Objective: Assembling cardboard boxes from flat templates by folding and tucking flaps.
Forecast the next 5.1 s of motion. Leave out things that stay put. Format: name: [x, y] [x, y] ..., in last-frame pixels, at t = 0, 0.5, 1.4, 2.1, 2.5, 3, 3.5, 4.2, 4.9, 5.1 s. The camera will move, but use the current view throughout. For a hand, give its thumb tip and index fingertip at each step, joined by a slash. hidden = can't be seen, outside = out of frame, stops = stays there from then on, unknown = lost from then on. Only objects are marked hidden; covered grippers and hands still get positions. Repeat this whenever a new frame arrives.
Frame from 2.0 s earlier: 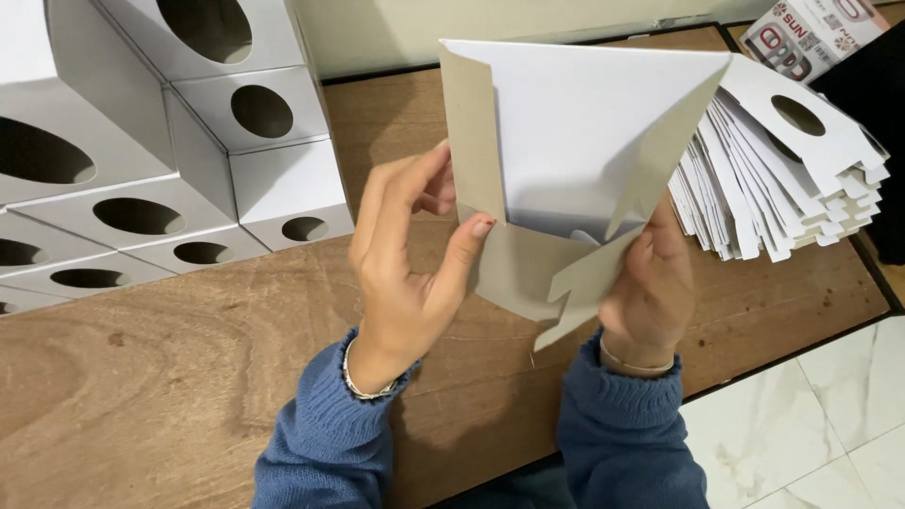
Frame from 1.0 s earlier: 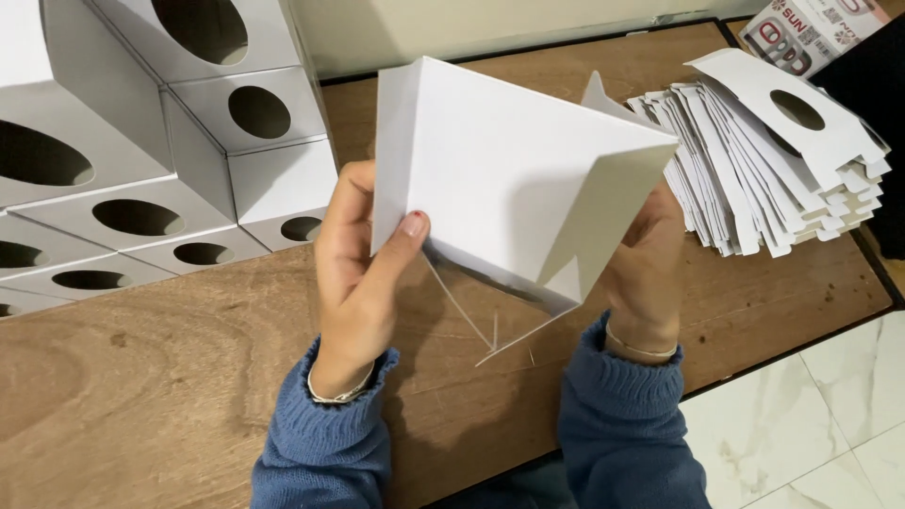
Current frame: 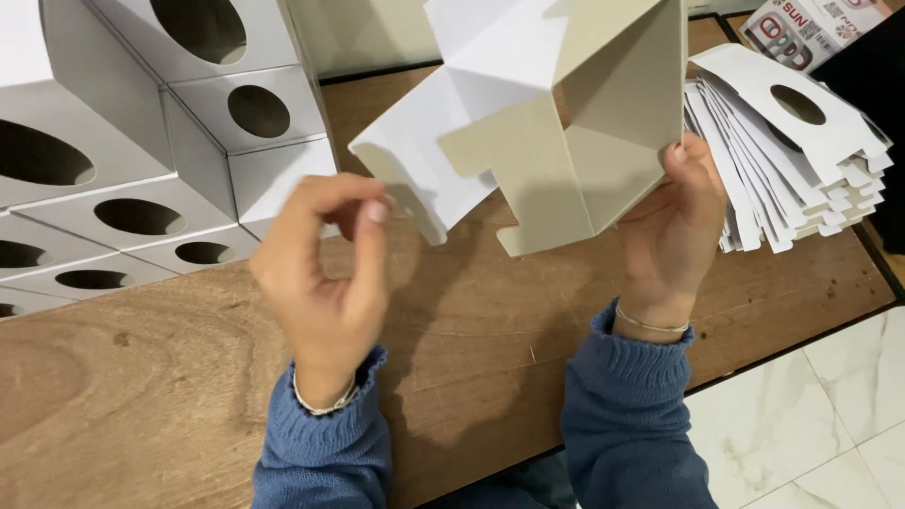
white cardboard box with oval window: [544, 127] [484, 138] [452, 158] [471, 159] [474, 153] [482, 151] [498, 196] [464, 190] [475, 180] [475, 182]
left hand: [371, 199]/[385, 194] [465, 239]/[490, 185] [428, 206]/[403, 211] [478, 230]/[442, 226] [499, 258]/[454, 259] [506, 275]/[471, 273] [510, 245]/[454, 260] [505, 248]/[457, 266] [454, 226]/[412, 258] [452, 223]/[415, 253]
right hand: [669, 150]/[663, 140] [589, 175]/[601, 178] [501, 293]/[512, 259] [561, 260]/[558, 254] [564, 233]/[598, 230] [540, 219]/[676, 204] [575, 230]/[603, 170] [523, 233]/[519, 232] [613, 279]/[652, 190] [562, 309]/[640, 176]

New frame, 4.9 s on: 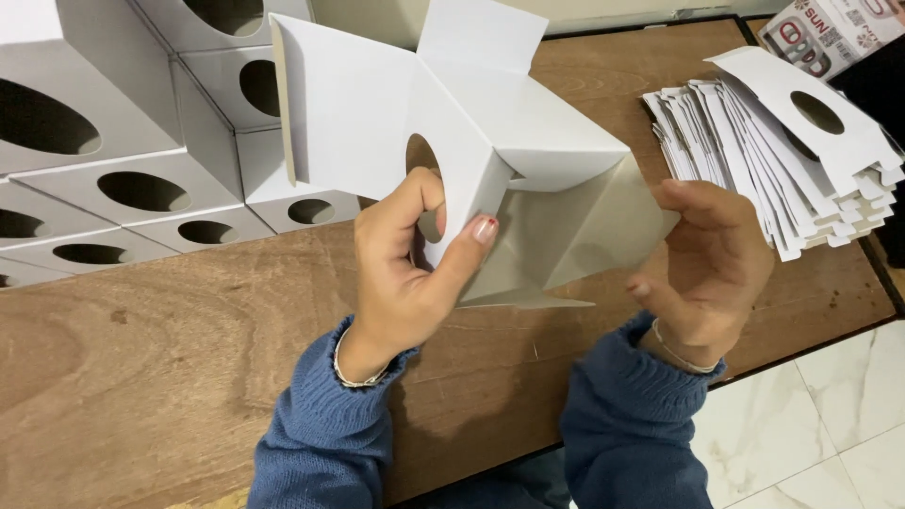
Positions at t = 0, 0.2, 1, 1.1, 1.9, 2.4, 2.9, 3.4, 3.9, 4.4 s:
white cardboard box with oval window: [502, 170] [505, 171] [517, 158] [518, 150] [539, 192] [513, 175] [540, 176] [508, 170] [539, 214] [627, 207]
left hand: [482, 216]/[436, 247] [481, 213]/[439, 242] [542, 243]/[500, 261] [525, 240]/[484, 257] [508, 232]/[461, 253] [550, 248]/[495, 259] [544, 250]/[491, 271] [524, 228]/[463, 244] [537, 284]/[544, 288] [519, 262]/[456, 144]
right hand: [634, 280]/[680, 191] [583, 307]/[674, 176] [556, 198]/[578, 212] [575, 217]/[666, 176] [592, 359]/[661, 360] [557, 240]/[570, 223] [541, 246]/[657, 160] [565, 227]/[626, 158] [577, 286]/[642, 163] [583, 207]/[675, 125]

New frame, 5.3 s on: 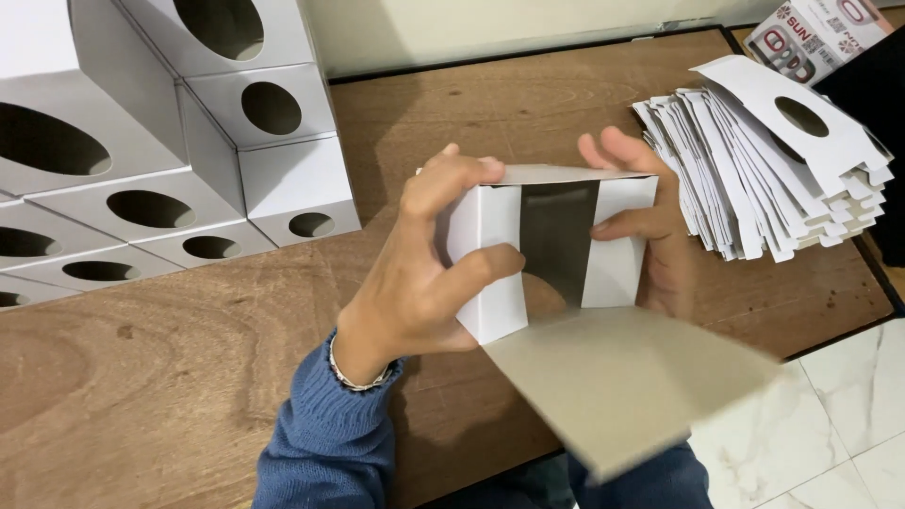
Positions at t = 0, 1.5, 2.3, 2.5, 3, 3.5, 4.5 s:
white cardboard box with oval window: [552, 247] [516, 250] [534, 258] [535, 259] [509, 258] [518, 226] [281, 136]
left hand: [545, 293]/[514, 257] [506, 258]/[544, 274] [519, 272]/[603, 257] [513, 271]/[590, 249] [537, 295]/[564, 256] [490, 284]/[456, 188] [335, 190]/[286, 128]
right hand: [587, 241]/[593, 244] [622, 237]/[603, 209] [630, 238]/[625, 213] [616, 225]/[631, 205] [627, 209]/[615, 200] [562, 334]/[591, 171] [332, 189]/[351, 90]

